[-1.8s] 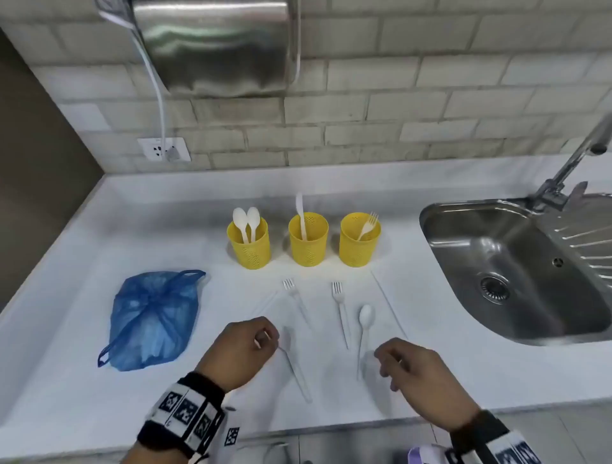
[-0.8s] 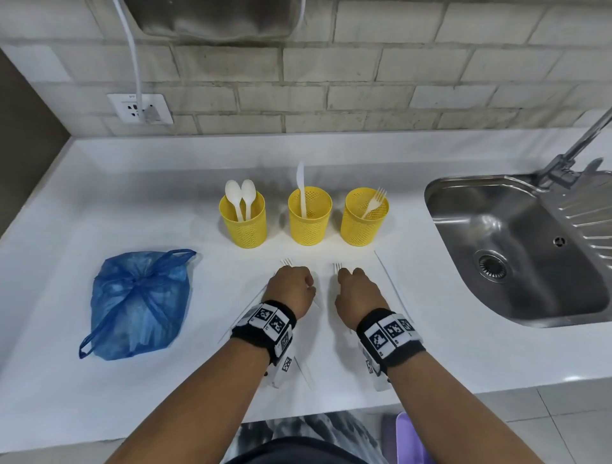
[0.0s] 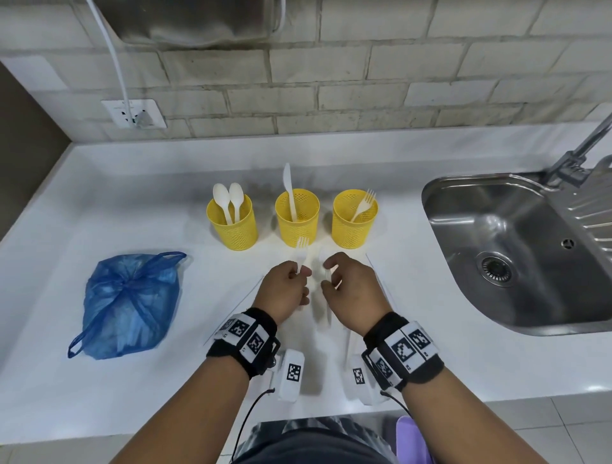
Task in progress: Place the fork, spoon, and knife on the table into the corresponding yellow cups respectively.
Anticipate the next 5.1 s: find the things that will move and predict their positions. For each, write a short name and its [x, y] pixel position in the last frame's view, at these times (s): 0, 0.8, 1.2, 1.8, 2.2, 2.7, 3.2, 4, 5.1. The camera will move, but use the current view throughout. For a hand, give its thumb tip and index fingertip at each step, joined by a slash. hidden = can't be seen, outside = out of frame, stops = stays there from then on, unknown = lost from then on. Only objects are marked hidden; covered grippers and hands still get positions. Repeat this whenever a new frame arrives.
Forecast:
white plastic fork: [301, 260] [299, 270] [292, 279] [244, 290] [253, 296] [254, 275] [262, 264] [288, 286] [207, 282]
white plastic fork: [326, 287] [299, 274] [292, 280] [246, 289] [254, 295] [255, 274] [263, 263] [290, 285] [212, 281]
white plastic spoon: [275, 362] [275, 362] [275, 362] [275, 362] [277, 353] [282, 330] [303, 319] [287, 295] [178, 288]
white plastic spoon: [344, 347] [344, 347] [344, 347] [344, 347] [350, 337] [311, 332] [308, 325] [290, 298] [178, 288]
white plastic knife: [378, 277] [378, 277] [378, 277] [378, 277] [378, 277] [378, 277] [378, 277] hidden [289, 276]
left hand: [298, 278]/[306, 281] [300, 272]/[319, 275] [288, 275]/[298, 286] [259, 316]/[243, 316] [261, 327]/[251, 324] [270, 304]/[262, 302] [289, 288]/[273, 290] [298, 299]/[284, 312] [206, 304]/[211, 324]
right hand: [327, 282]/[325, 268] [303, 274]/[299, 259] [309, 282]/[295, 264] [364, 296]/[358, 282] [362, 299]/[357, 288] [319, 290]/[312, 286] [310, 279]/[306, 287] [327, 263]/[332, 278] [292, 280]/[295, 292]

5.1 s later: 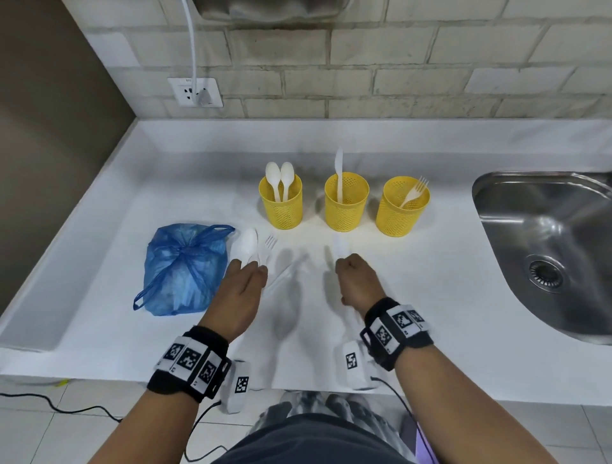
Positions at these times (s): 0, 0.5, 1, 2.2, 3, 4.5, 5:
white plastic fork: [266, 251] [246, 254] [247, 244] [327, 166] [345, 200] [285, 176] [289, 183]
white plastic fork: [268, 251] [249, 254] [249, 244] [331, 165] [344, 201] [285, 177] [290, 184]
white plastic spoon: [245, 251] [222, 251] [229, 244] [325, 171] [336, 190] [271, 172] [276, 178]
white plastic spoon: [248, 250] [225, 250] [232, 244] hidden [354, 200] [292, 177] [293, 185]
white plastic knife: [341, 253] [276, 259] [269, 256] [413, 200] [416, 193] [341, 172] [336, 177]
white plastic knife: [285, 273] [279, 261] [274, 259] [366, 198] [410, 194] [343, 170] [343, 174]
left hand: [261, 272]/[262, 292] [245, 272]/[242, 289] [246, 263]/[250, 276] [346, 187]/[350, 194] [358, 213]/[366, 208] [292, 196]/[291, 191] [294, 203]/[297, 202]
right hand: [338, 260]/[340, 272] [274, 269]/[293, 265] [288, 272]/[292, 271] [388, 197]/[374, 215] [392, 180]/[385, 199] [344, 179]/[343, 174] [351, 211]/[341, 207]

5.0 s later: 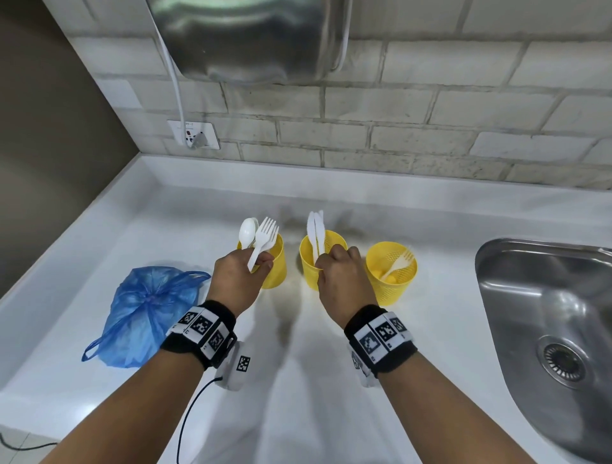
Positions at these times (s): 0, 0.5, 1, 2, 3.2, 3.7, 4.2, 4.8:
white plastic fork: [262, 241] [259, 235] [311, 235] [411, 243] [384, 255] stops
white plastic fork: [264, 241] [261, 235] [316, 236] [421, 241] hidden hidden hidden hidden
white plastic spoon: [247, 236] [241, 228] [285, 239] [303, 255] [268, 243] [242, 228] [253, 239] [253, 239]
white plastic spoon: [267, 243] [267, 238] [290, 238] [304, 254] [273, 243] [272, 231] [269, 238] [269, 238]
left hand: [267, 261]/[270, 261] [269, 247]/[267, 249] [295, 255]/[307, 280] [308, 265]/[305, 253] [275, 242]/[274, 231] [244, 227]/[240, 216] [267, 262]/[229, 222] [279, 265]/[238, 223]
right hand: [328, 275]/[319, 269] [321, 274]/[315, 255] [313, 239]/[312, 255] [429, 220]/[425, 242] [277, 228]/[274, 229] [279, 217]/[274, 224] [305, 269]/[304, 258] [325, 280]/[323, 276]

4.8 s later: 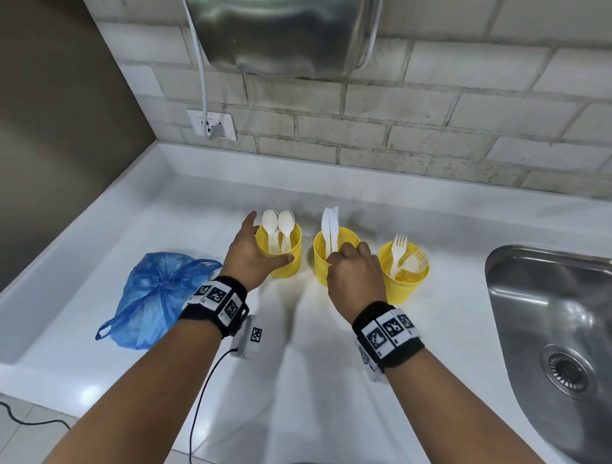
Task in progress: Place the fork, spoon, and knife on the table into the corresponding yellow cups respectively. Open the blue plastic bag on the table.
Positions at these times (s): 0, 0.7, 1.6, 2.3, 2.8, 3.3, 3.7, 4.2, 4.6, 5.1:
blue plastic bag of cutlery: [158, 298] [113, 306] [111, 333] [271, 375] [318, 385] [322, 391] [328, 403] [323, 426] [325, 440] [330, 439]
left hand: [292, 258]/[253, 214] [154, 309]/[125, 280] [180, 339]/[181, 306] [287, 382]/[286, 325] [309, 360]/[296, 310] [304, 331]/[319, 310] [320, 339]/[323, 331] [290, 309]/[291, 309] [302, 323]/[301, 323] [312, 321]/[317, 309]
right hand: [337, 275]/[334, 271] [221, 342]/[228, 313] [203, 327]/[220, 306] [321, 370]/[332, 345] [353, 367]/[363, 341] [334, 352]/[339, 340] [341, 351]/[341, 346] [352, 375]/[347, 361] [347, 369]/[350, 372] [349, 368]/[351, 361]

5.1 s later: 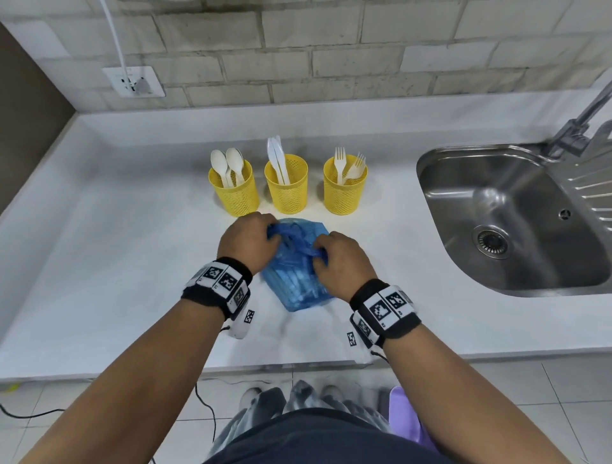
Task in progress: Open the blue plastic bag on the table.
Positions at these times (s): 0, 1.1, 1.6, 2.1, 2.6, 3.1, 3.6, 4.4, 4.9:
blue plastic bag of cutlery: [296, 263] [295, 260] [300, 263] [292, 245] [293, 253] [294, 264] [295, 254] [309, 263] [304, 249]
left hand: [276, 232]/[279, 224] [256, 182]/[259, 181] [272, 227]/[262, 239] [228, 196]/[239, 188] [229, 216]/[218, 230] [257, 240]/[233, 237] [238, 221]/[246, 220] [261, 248]/[252, 263] [263, 247]/[257, 229]
right hand: [316, 260]/[316, 256] [307, 242]/[329, 242] [364, 214]/[360, 200] [365, 211]/[365, 219] [363, 228]/[362, 223] [335, 233]/[355, 219] [349, 233]/[346, 227] [352, 239]/[371, 243] [361, 233]/[356, 228]

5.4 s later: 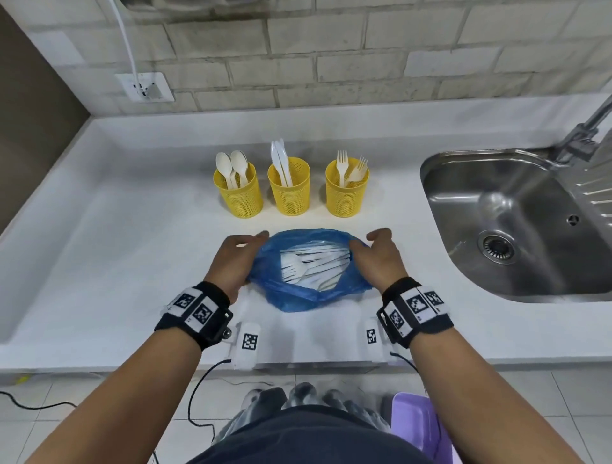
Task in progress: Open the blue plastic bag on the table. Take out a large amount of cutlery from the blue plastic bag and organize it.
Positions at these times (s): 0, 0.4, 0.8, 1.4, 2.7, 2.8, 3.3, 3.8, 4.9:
left hand: [266, 230]/[262, 242] [259, 224]/[265, 228] [271, 242]/[257, 251] [259, 272]/[263, 267] [258, 236]/[262, 249] [266, 234]/[274, 239] [264, 246]/[259, 253] [272, 229]/[242, 219] [267, 284]/[256, 295]
right hand: [352, 242]/[365, 242] [353, 224]/[349, 235] [356, 233]/[358, 248] [354, 269]/[351, 263] [348, 235]/[344, 239] [346, 236]/[347, 239] [343, 238]/[349, 243] [350, 257]/[360, 268] [319, 275]/[333, 287]

